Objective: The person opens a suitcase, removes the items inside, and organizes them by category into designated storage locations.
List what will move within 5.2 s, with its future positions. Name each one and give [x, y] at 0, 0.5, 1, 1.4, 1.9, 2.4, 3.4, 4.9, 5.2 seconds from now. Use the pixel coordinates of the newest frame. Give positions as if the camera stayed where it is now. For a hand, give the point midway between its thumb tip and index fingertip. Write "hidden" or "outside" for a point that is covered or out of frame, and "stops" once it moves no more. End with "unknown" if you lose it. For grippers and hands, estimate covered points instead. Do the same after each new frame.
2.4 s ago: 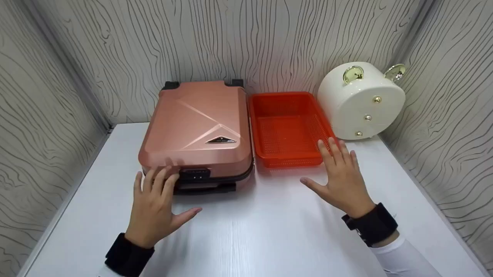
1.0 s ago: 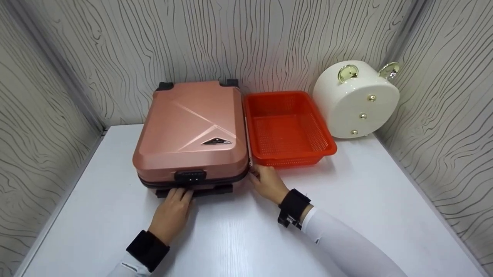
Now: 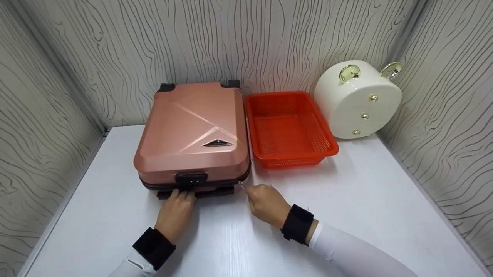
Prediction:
left hand: [199, 201] [201, 202] [200, 203] [212, 205] [210, 201] [197, 206] [138, 195] [141, 196] [141, 203]
right hand: [252, 198] [228, 202] [227, 205] [224, 167] [214, 164] [214, 165] [215, 165] [196, 207] [199, 213]

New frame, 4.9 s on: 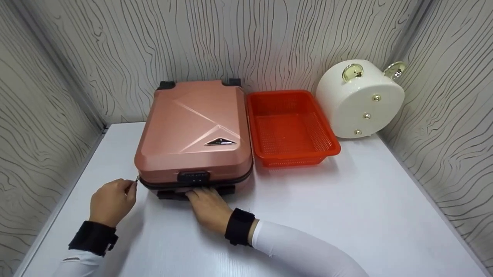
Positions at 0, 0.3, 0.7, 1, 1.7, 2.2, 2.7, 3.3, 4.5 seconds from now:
pink hard-shell suitcase: [195, 136] [194, 140] [188, 151] [188, 154] [187, 157] [179, 151] [178, 145] [178, 146] [188, 152]
left hand: [141, 194] [141, 202] [148, 222] [144, 220] [141, 222] [166, 226] [182, 212] [183, 212] [128, 209]
right hand: [197, 206] [200, 212] [216, 220] [227, 223] [232, 223] [245, 189] [238, 191] [195, 175] [238, 161]

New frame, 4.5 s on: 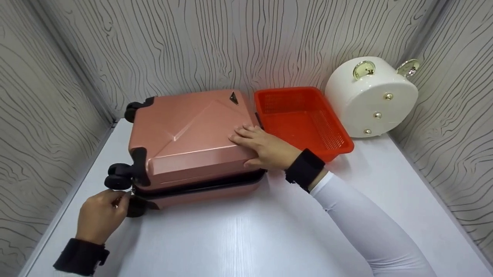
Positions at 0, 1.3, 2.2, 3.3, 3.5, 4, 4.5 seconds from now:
pink hard-shell suitcase: [194, 148] [196, 148] [182, 157] [185, 154] stops
left hand: [134, 202] [143, 180] unknown
right hand: [244, 158] [245, 173] [248, 146] [236, 154] [225, 173] [211, 191] [220, 178]

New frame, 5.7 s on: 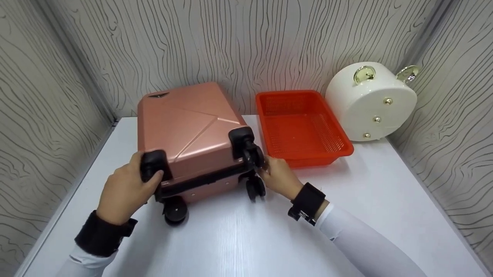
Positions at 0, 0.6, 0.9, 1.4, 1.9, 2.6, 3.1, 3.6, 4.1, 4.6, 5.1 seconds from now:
left hand: [160, 171] [160, 172] [161, 175] [162, 175] [143, 174] [186, 213] [182, 211] [174, 219] [144, 212] [144, 188] [138, 177]
right hand: [263, 173] [256, 184] [231, 195] [192, 207] [199, 202] [242, 151] [244, 151] [245, 149] [246, 150] [246, 151] [253, 153]

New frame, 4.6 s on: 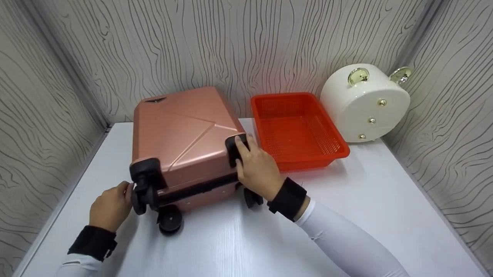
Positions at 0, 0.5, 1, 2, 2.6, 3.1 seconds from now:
pink hard-shell suitcase: [190, 148] [189, 148] [190, 149] [181, 144] [180, 143] [150, 143]
left hand: [139, 195] [133, 185] [161, 186] [198, 171] [148, 149] [92, 152]
right hand: [243, 155] [249, 157] [250, 171] [216, 169] [218, 183] [226, 197]

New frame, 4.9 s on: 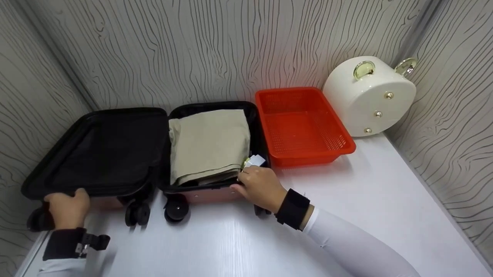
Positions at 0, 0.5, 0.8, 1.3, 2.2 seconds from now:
red plastic basket: [303, 125] [303, 125] [303, 125] [303, 126] [317, 155]
left hand: [68, 199] [114, 179] [183, 196] stops
right hand: [244, 192] [246, 191] [245, 190] [285, 168] [293, 210]

